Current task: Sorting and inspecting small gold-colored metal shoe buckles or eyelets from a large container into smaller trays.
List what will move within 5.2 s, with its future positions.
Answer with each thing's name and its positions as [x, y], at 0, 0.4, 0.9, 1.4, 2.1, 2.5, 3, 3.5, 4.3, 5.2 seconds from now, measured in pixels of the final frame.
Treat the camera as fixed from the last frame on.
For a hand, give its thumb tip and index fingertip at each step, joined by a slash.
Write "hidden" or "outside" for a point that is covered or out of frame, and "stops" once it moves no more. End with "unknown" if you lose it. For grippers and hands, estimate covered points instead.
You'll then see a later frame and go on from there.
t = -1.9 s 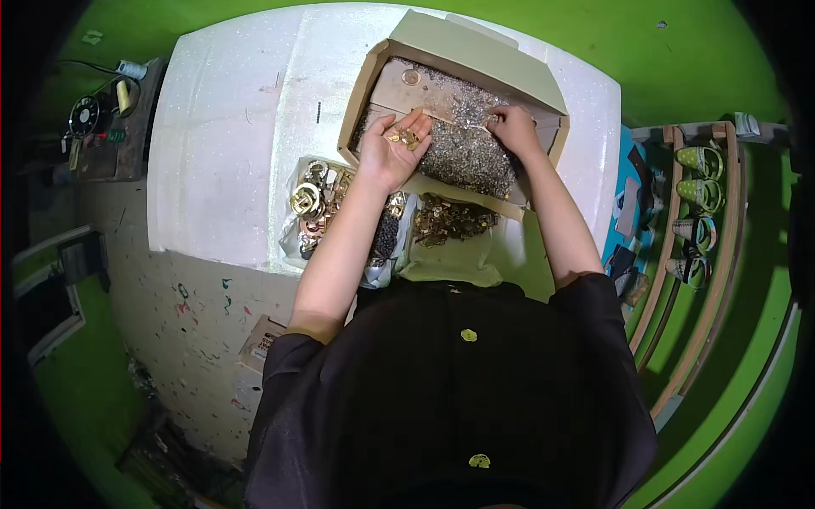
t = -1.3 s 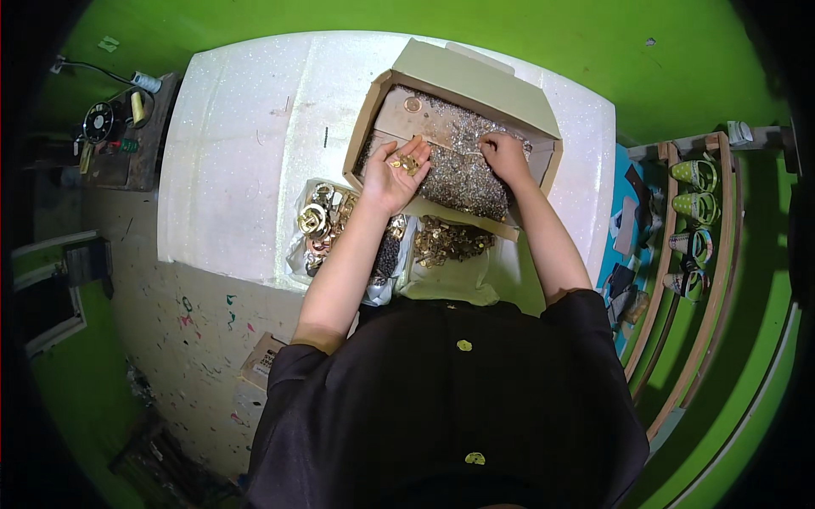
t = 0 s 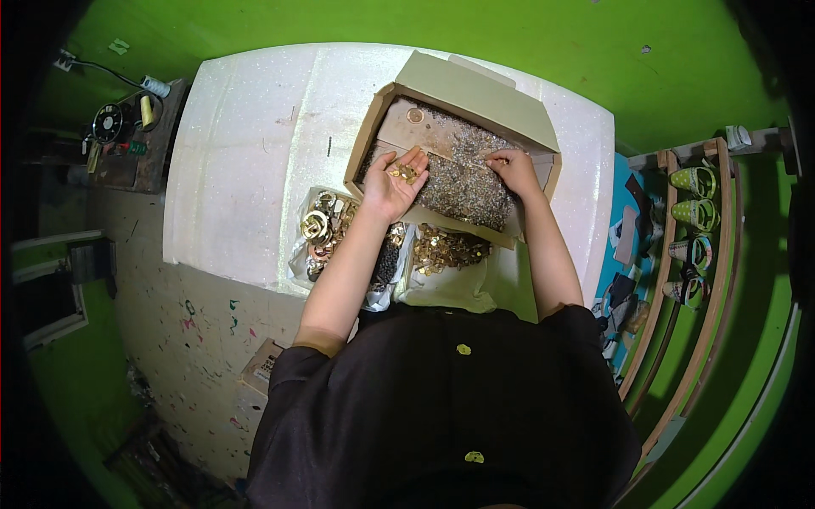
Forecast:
handful of small gold metal pieces: [402, 173] [403, 174] [403, 172] [404, 172] [405, 174] [406, 174] [407, 174] [406, 174] [406, 173] [414, 229]
small bunch of gold metal pieces: [508, 158] [508, 159] [507, 160] hidden hidden hidden hidden hidden [495, 159] [489, 233]
left hand: [394, 154]/[417, 150] [394, 154]/[417, 151] [394, 155]/[417, 150] [394, 153]/[418, 149] [395, 155]/[418, 151] [396, 155]/[420, 150] [397, 156]/[420, 151] [397, 154]/[421, 151] [395, 154]/[418, 150] [407, 212]/[431, 200]
right hand: [492, 162]/[491, 158] [495, 169]/[492, 160] [507, 144]/[500, 146] [501, 151]/[496, 148] [493, 143]/[492, 140] [491, 143]/[489, 135] [492, 147]/[494, 150] [495, 158]/[494, 158] [497, 151]/[492, 153] [510, 221]/[485, 217]

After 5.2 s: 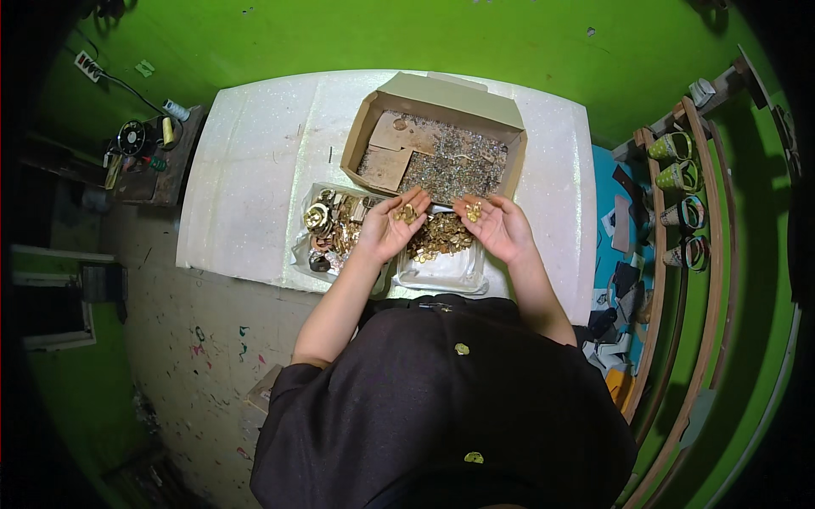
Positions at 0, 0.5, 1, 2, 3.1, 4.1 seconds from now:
handful of small gold metal pieces: [405, 214] [412, 231] [416, 231] [410, 229] hidden hidden
small bunch of gold metal pieces: [472, 211] [471, 232] hidden hidden hidden hidden
left hand: [397, 198]/[418, 188] [396, 211]/[426, 211] [397, 209]/[425, 212] [384, 211]/[413, 216] [380, 198]/[415, 221] [377, 200]/[415, 223]
right hand: [491, 198]/[467, 197] [488, 225]/[466, 219] [492, 227]/[474, 221] stops

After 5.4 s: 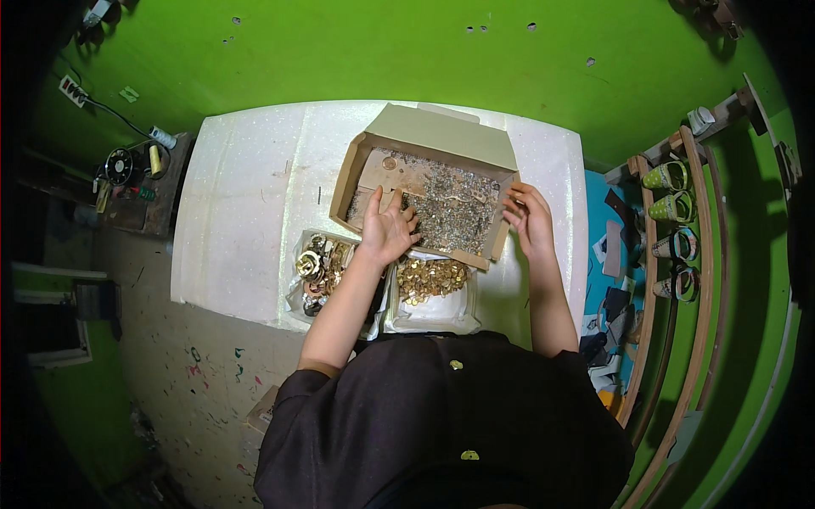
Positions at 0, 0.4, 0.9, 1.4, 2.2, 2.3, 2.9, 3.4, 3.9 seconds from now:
left hand: [383, 191]/[406, 193] [406, 196]/[407, 190] [373, 194]/[401, 185] stops
right hand: [520, 194]/[513, 187] [520, 192]/[515, 183] [491, 196]/[487, 196] [482, 202]/[479, 202] [463, 215]/[456, 203] [463, 217]/[456, 205] [471, 212]/[466, 195] [461, 222]/[455, 210] [473, 217]/[469, 205]

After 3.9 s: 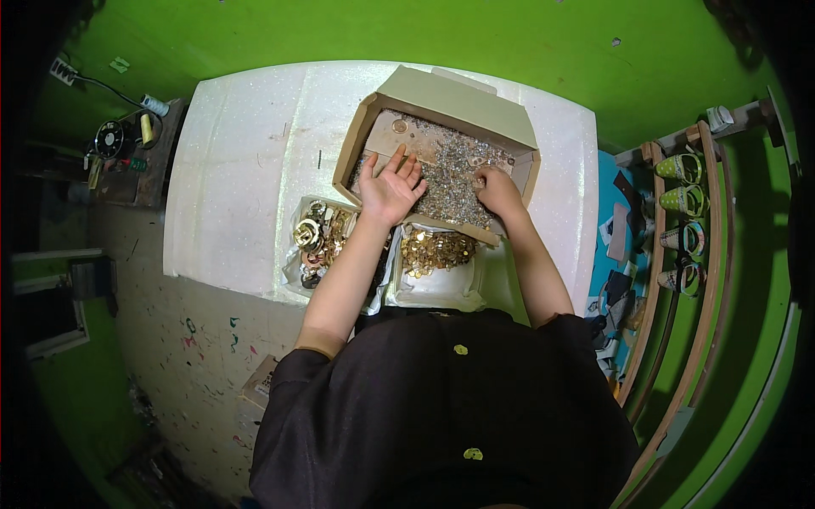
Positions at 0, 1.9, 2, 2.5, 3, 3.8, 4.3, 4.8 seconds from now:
left hand: [376, 154]/[404, 149] [404, 159]/[433, 162] [403, 160]/[429, 161] [398, 162]/[416, 157] stops
right hand: [481, 188]/[478, 175] [437, 168]/[433, 155] [461, 153]/[459, 144] [476, 199]/[470, 186] [481, 190]/[475, 180] [466, 193]/[460, 182] [480, 210]/[478, 210] [466, 206]/[468, 201]

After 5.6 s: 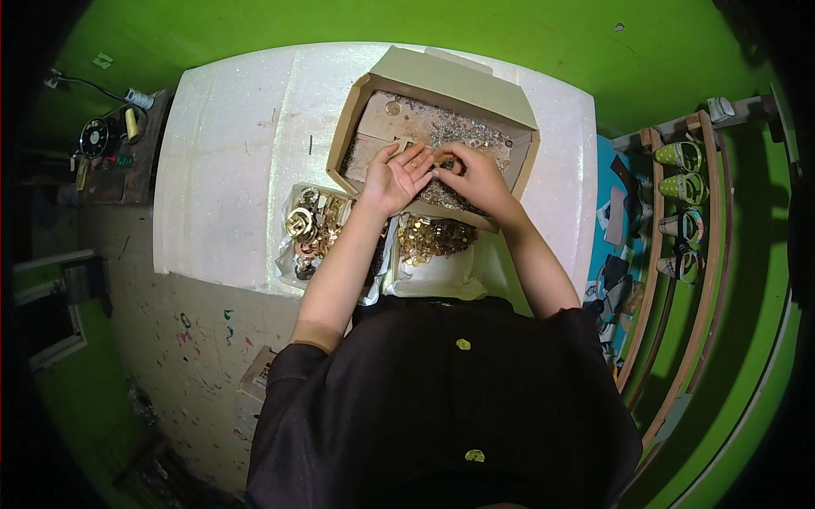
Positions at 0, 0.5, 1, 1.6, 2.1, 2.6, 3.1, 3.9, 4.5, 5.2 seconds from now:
right hand: [444, 175]/[444, 155] [462, 204]/[451, 202] [463, 206]/[449, 204] [464, 206]/[451, 204] [459, 207]/[450, 204] [450, 197]/[445, 194] [458, 179]/[458, 173] [452, 172]/[446, 162] [446, 195]/[439, 189] [448, 201]/[445, 197]

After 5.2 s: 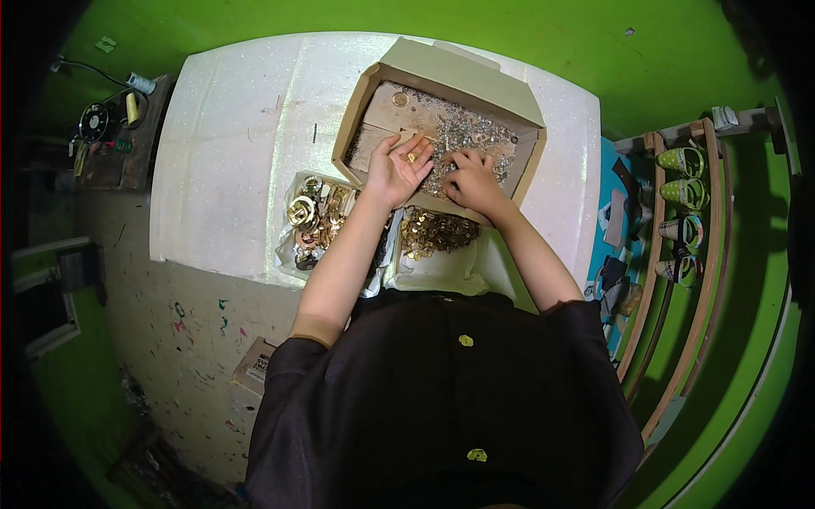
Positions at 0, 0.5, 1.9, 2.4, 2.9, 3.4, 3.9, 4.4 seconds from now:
left hand: [397, 137]/[422, 135] [398, 137]/[421, 135] [408, 136]/[431, 136] [410, 136]/[434, 136] [402, 136]/[426, 136] [390, 133]/[414, 131] [402, 133]/[433, 139] [408, 134]/[440, 149]
right hand: [451, 195]/[448, 191] [450, 194]/[448, 191] [450, 164]/[453, 158] [449, 188]/[452, 182] [446, 189]/[448, 185] [441, 184]/[443, 181] [447, 170]/[449, 168] [443, 172]/[446, 163]

